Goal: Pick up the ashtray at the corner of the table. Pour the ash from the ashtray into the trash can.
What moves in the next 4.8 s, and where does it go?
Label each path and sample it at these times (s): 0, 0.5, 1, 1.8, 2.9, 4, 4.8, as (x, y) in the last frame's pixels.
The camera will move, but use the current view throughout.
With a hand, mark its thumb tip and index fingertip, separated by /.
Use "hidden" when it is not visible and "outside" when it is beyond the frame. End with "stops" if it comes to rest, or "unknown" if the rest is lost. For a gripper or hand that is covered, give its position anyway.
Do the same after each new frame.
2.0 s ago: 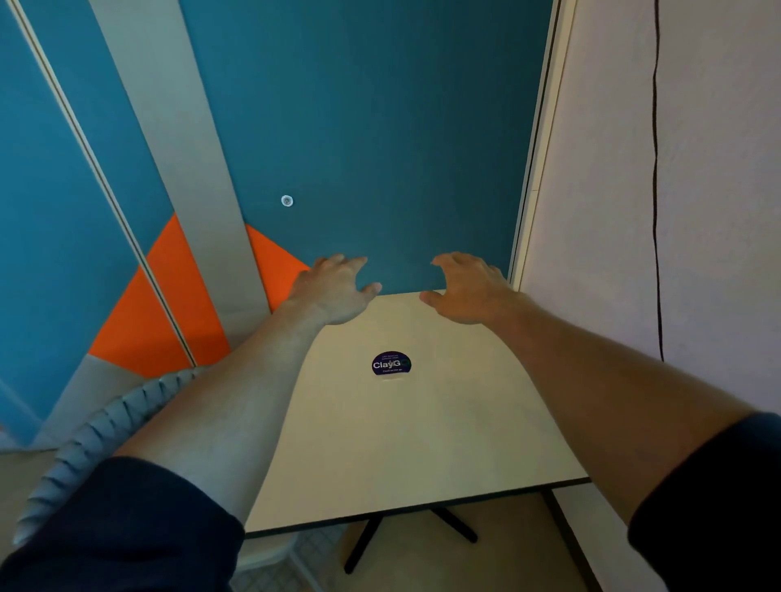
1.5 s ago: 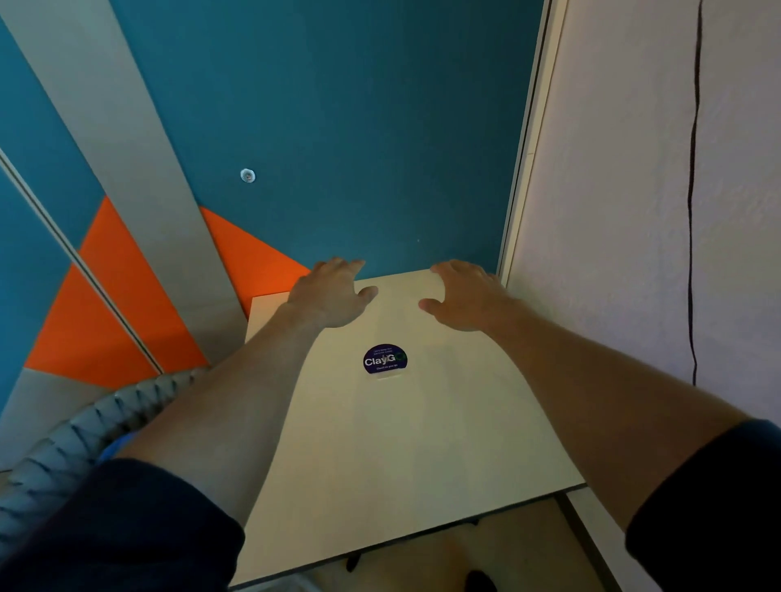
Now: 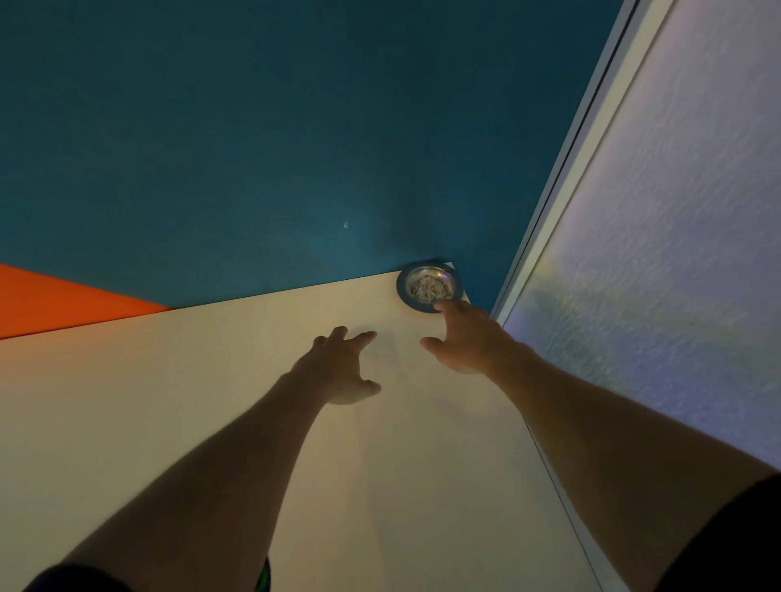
round metal ashtray: (430, 286) (430, 286) (429, 286) (430, 285) (345, 307) outside outside
left hand: (381, 387)/(373, 329) (395, 391)/(400, 322) (394, 392)/(401, 320) (398, 376)/(390, 315) (304, 311)/(309, 310) outside outside
right hand: (419, 339)/(437, 303) (445, 292)/(473, 290) (457, 291)/(457, 297) (459, 295)/(455, 301) (401, 312)/(394, 313) outside outside

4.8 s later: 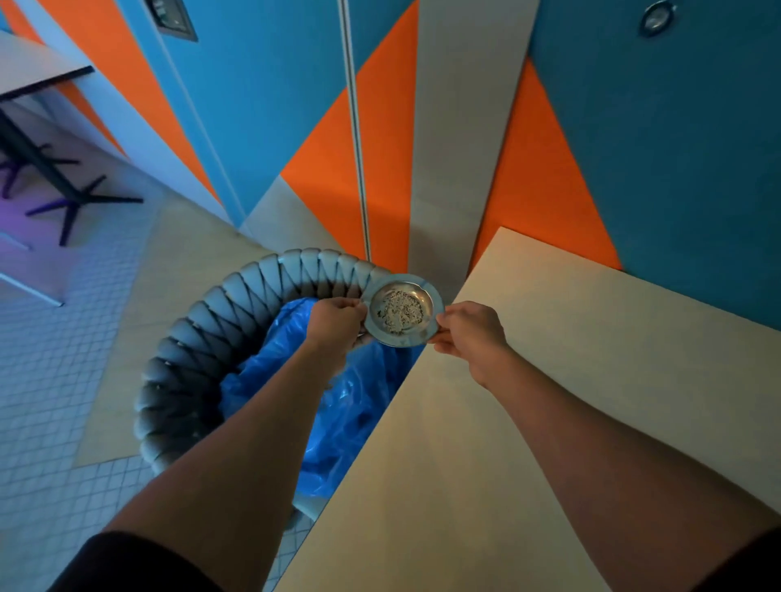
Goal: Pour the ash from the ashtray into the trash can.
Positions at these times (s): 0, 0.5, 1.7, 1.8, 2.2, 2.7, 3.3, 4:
round metal ashtray: (402, 310) (330, 333) (290, 358) stops
left hand: (362, 307)/(370, 307) (294, 333)/(301, 336) (268, 361)/(268, 363) (268, 361)/(266, 362) (265, 363)/(265, 359) (272, 363)/(272, 362) (274, 365)/(275, 364) (277, 368)/(278, 367)
right hand: (443, 317)/(439, 314) (374, 335)/(373, 339) (351, 397)/(367, 407) stops

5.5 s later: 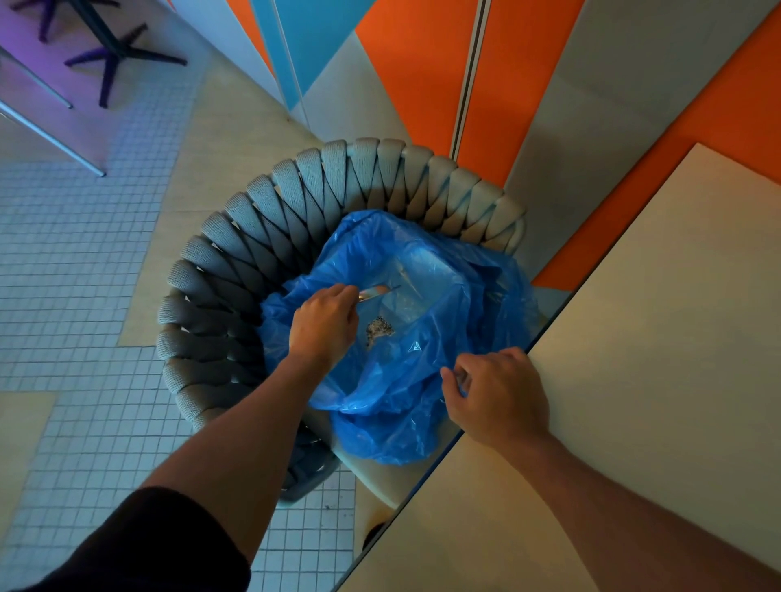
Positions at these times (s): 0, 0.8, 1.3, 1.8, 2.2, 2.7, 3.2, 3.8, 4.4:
round metal ashtray: (371, 293) (363, 294) (357, 288) (367, 291) (377, 307) (375, 294) (376, 307) (353, 308) (389, 326)
left hand: (351, 303)/(348, 309) (344, 306)/(345, 311) (332, 301)/(329, 302) (349, 304)/(347, 307) (353, 318)/(355, 315) (352, 315)/(351, 311) (350, 322)/(355, 321) (332, 309)/(335, 311) (352, 325)/(355, 317)
right hand: (443, 367)/(461, 385) (444, 366)/(462, 382) (443, 366)/(463, 384) (444, 368)/(464, 388) (444, 368)/(465, 386) (444, 367)/(464, 386) (444, 367)/(462, 385) (444, 367)/(464, 386) (449, 361)/(458, 366)

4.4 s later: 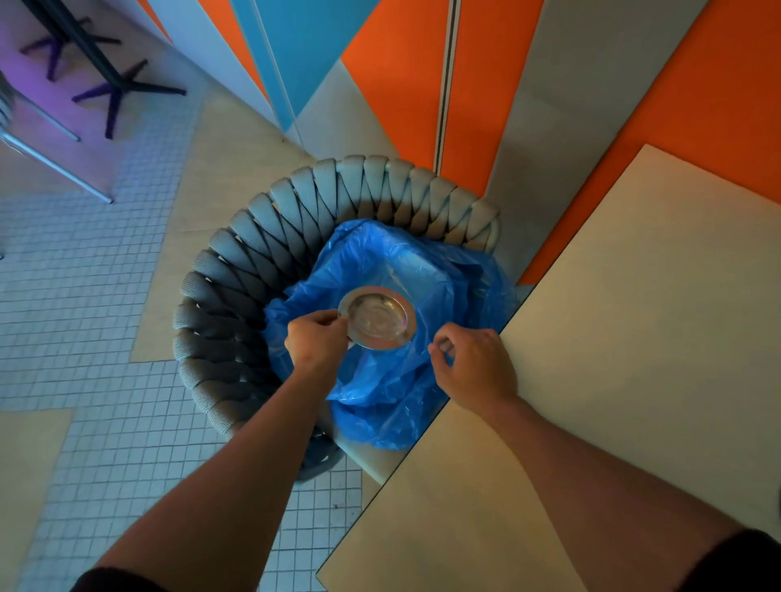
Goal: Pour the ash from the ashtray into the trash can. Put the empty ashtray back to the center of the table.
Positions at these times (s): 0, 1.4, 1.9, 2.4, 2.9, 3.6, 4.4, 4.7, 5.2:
round metal ashtray: (377, 317) (640, 568) outside outside outside outside outside outside outside
left hand: (345, 319)/(347, 311) (579, 538)/(586, 527) outside outside outside outside outside outside outside
right hand: (430, 344)/(438, 348) outside outside outside outside outside outside outside outside

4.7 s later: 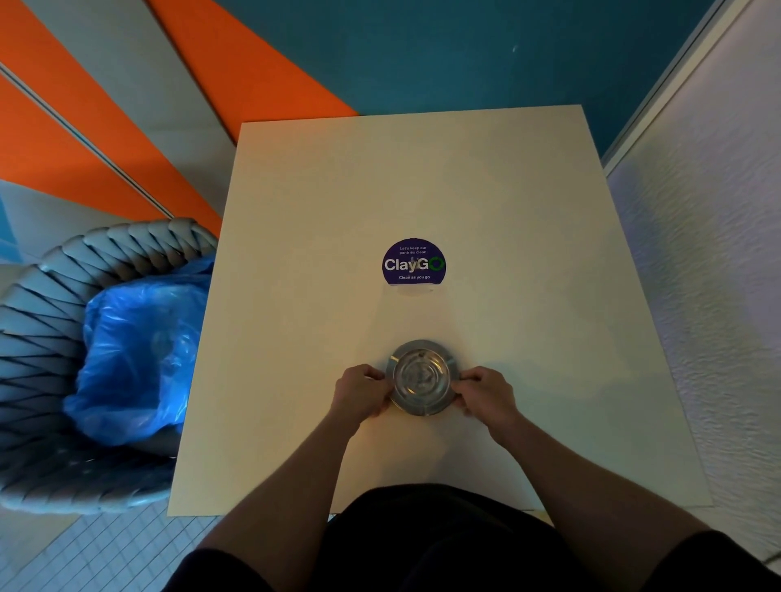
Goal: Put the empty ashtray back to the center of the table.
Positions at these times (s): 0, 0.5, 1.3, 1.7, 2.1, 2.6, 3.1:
round metal ashtray: (422, 377) (420, 366) (415, 285) (413, 261) stops
left hand: (393, 381)/(387, 383) (390, 377)/(386, 374) (385, 294)/(386, 289) (387, 270)/(385, 265) (385, 267)/(385, 260) (383, 269)/(385, 262) (372, 269)/(368, 255)
right hand: (453, 386)/(452, 383) (453, 374)/(448, 374) (447, 291)/(440, 292) (445, 270)/(437, 271) (443, 267)/(435, 268) (444, 269)/(438, 269) (448, 265)/(447, 266)

